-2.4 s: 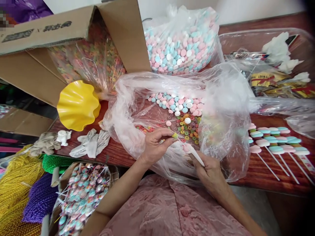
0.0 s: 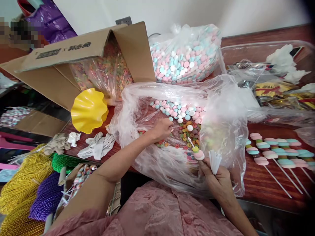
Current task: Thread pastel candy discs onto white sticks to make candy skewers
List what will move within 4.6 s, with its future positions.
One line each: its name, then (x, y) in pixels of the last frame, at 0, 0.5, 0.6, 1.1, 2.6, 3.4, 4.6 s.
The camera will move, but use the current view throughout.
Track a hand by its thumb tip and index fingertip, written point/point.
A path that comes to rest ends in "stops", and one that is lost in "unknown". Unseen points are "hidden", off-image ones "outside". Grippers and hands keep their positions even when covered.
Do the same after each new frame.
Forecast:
bundle of white sticks: (215, 161) (212, 159) (213, 159) (211, 158) (196, 164) (190, 162) (236, 154)
pink candy skewer: (199, 155) (197, 153) (197, 153) (196, 153) (185, 155) (179, 154) (213, 149)
pink candy disc: (168, 125) (165, 121) (165, 121) (164, 123) (170, 137) (173, 138) (212, 140)
yellow gummy ring: (195, 149) (193, 148) (194, 148) (193, 147) (183, 151) (177, 148) hidden
left hand: (170, 127)/(172, 129) (168, 119)/(168, 122) (167, 117)/(167, 119) (165, 123)/(165, 124) (175, 143)/(173, 135) (176, 142)/(179, 138) (191, 137)/(193, 134)
right hand: (198, 162)/(199, 171) (197, 160)/(196, 169) (197, 160)/(197, 170) (196, 160)/(194, 167) (191, 166)/(181, 157) (181, 163)/(175, 166) (208, 156)/(205, 163)

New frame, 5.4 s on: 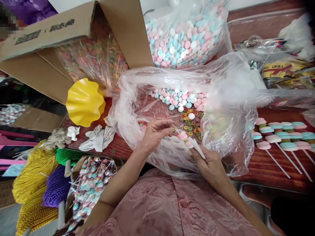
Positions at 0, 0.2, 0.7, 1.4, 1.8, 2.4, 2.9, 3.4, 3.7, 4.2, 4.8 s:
bundle of white sticks: (198, 149) (197, 149) (197, 150) (201, 147) (203, 148) (204, 151) (213, 144) (210, 147) (198, 145) (198, 153) (200, 155)
pink candy skewer: (188, 142) (188, 144) (187, 144) (189, 144) (190, 145) (192, 145) (197, 140) (195, 142) (188, 141) (188, 146) (187, 147)
pink candy disc: (183, 136) (181, 137) (181, 137) (184, 137) (185, 137) (189, 140) (195, 133) (192, 135) (184, 134) (182, 140) (180, 139)
pink candy disc: hidden hidden hidden hidden hidden hidden hidden (172, 107) (174, 128) (171, 127) (170, 128)
green gummy ring: (175, 129) (173, 131) (176, 132) (181, 131) (181, 133) (187, 130) (192, 128) (189, 130) (180, 131) (177, 136) (176, 135)
left hand: (175, 130)/(173, 123) (176, 135)/(174, 126) (175, 130)/(171, 121) (184, 131)/(183, 127) (181, 131)/(181, 129) (193, 137)/(189, 137) (176, 103)/(173, 105) (174, 109)/(174, 108) (181, 132)/(179, 126) (170, 128)/(168, 120) (171, 130)/(166, 122)
right hand: (193, 152)/(187, 155) (192, 152)/(187, 155) (192, 152)/(192, 160) (192, 150)/(197, 160) (194, 150)/(200, 162) (195, 151)/(200, 164) (199, 146)/(197, 153) (198, 148)/(196, 155) (191, 148)/(190, 155) (192, 155)/(185, 155) (189, 155)/(190, 166)

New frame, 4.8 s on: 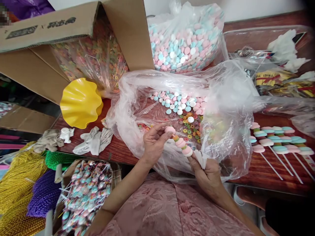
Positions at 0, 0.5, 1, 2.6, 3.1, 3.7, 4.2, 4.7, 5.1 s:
bundle of white sticks: (201, 159) (198, 157) (190, 156) hidden (206, 139) (206, 146) (204, 147) (188, 140) (191, 148)
pink candy skewer: (186, 150) (186, 149) (179, 149) (274, 136) stops
blue and pink candy skewer: hidden hidden hidden hidden (198, 135) (194, 143) (191, 143) (175, 133) (175, 139)
pink candy disc: (170, 130) (171, 131) (173, 131) (267, 126) stops
blue and pink candy disc: hidden hidden hidden hidden hidden hidden hidden (161, 117) (162, 124)
left hand: (173, 133)/(168, 125) (173, 136)/(168, 127) (169, 136)/(177, 132) (160, 122)/(161, 126) (166, 114)/(166, 117) (161, 96)/(162, 100) (161, 102)/(164, 103) (164, 121)/(161, 112) (166, 128)/(163, 121)
right hand: (190, 159)/(191, 170) (188, 158)/(191, 170) (185, 157)/(184, 166) unknown

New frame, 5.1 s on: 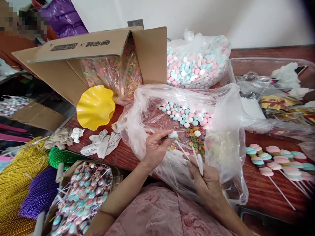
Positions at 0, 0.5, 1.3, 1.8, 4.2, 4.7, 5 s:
bundle of white sticks: (199, 163) (196, 162) (218, 156) (219, 156) (215, 160) (212, 162) (210, 162)
blue and pink candy skewer: (183, 151) (183, 152) (204, 150) (206, 149) (205, 157) (202, 158) (200, 157)
blue and pink candy disc: (173, 135) (179, 138) (204, 150) (206, 150) (205, 157) (203, 159) (201, 158)
left hand: (176, 139)/(173, 132) (182, 143)/(181, 137) (187, 138)/(187, 141) (188, 140)/(190, 143) (168, 115)/(169, 116) (168, 115)/(169, 115) (169, 113)/(170, 113)
right hand: (188, 164)/(181, 161) (185, 161)/(176, 156) (206, 161)/(199, 163) (207, 161)/(202, 162) (204, 163)/(201, 169) (202, 165)/(200, 172) (201, 164)/(197, 168)

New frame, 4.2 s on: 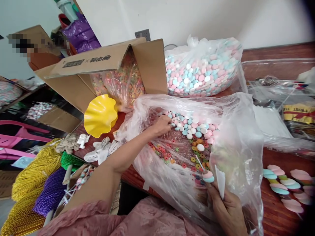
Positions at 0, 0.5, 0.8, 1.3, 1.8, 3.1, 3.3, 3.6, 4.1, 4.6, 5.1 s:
bundle of white sticks: (220, 182) (216, 184) (213, 183) (208, 186) (198, 187) (199, 180) (195, 179) (242, 176) (233, 185) (211, 189) (208, 189)
blue and pink candy skewer: (208, 176) (205, 178) (203, 176) (197, 178) (186, 178) (187, 174) (186, 174) (221, 172) (217, 179) (202, 179) (200, 179)
blue and pink candy disc: (208, 177) (205, 178) (203, 177) (198, 178) (187, 179) (188, 175) (187, 174) (221, 173) (218, 180) (202, 180) (202, 182)
blue and white candy disc: hidden hidden hidden hidden (165, 148) (174, 159) (183, 164) (217, 162) (211, 169) (196, 168) (193, 170)
yellow gummy ring: hidden hidden hidden hidden hidden hidden hidden hidden (195, 161) (189, 156) (185, 157)
left hand: (169, 124)/(170, 125) (170, 124)/(171, 123) (171, 122)/(172, 121) (164, 126)/(168, 127) (168, 156)/(166, 144) (177, 166)/(178, 158) (183, 174)/(189, 167) (190, 160)/(193, 159) (194, 165)/(198, 163) (191, 163)/(186, 154) (189, 160)/(185, 155)
right hand: (206, 185)/(203, 190) (204, 187)/(202, 194) (202, 186)/(199, 188) (197, 188)/(197, 196) (187, 188)/(188, 199) (185, 182)/(183, 190) (185, 181)/(183, 190) (215, 178)/(217, 192) (217, 189)/(214, 197) (204, 188)/(202, 197) (208, 194)/(202, 196)

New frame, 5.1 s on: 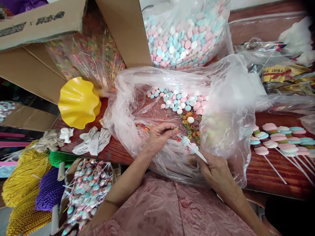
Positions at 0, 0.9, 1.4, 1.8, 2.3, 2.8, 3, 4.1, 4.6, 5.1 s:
bundle of white sticks: (199, 153) (199, 159) (204, 162) (205, 153) (205, 151) (207, 151) (204, 146) (229, 150) (206, 149) (206, 150)
blue and pink candy skewer: (191, 147) (189, 149) (192, 154) (193, 149) (195, 147) (195, 146) (191, 142) (212, 147) (192, 147) (191, 147)
blue and pink candy disc: (193, 149) (191, 151) (194, 155) (194, 150) (196, 148) (197, 147) (192, 144) (214, 149) (194, 147) (192, 148)
blue and white candy disc: (185, 141) (183, 143) (186, 149) (187, 144) (189, 141) (190, 140) (185, 136) (207, 139) (186, 140) (184, 140)
yellow gummy ring: (176, 129) (176, 138) (183, 146) (183, 141) (185, 138) (186, 137) (181, 133) (205, 135) (183, 137) (180, 137)
left hand: (180, 131)/(177, 128) (177, 138)/(180, 137) (185, 147)/(187, 147) (157, 126)/(160, 128) (152, 129)/(157, 132) (162, 120)/(165, 121) (169, 120)/(170, 118) (189, 141)/(192, 142) (183, 134)/(178, 131) (177, 135)/(173, 128)
right hand: (199, 157)/(194, 160) (200, 161)/(190, 161) (203, 163)/(192, 162) (198, 158)/(191, 157) (198, 156)/(192, 151) (199, 156)/(193, 152) (193, 151)/(190, 157) (211, 155)/(208, 147) (195, 154)/(198, 165) (193, 155)/(197, 167)

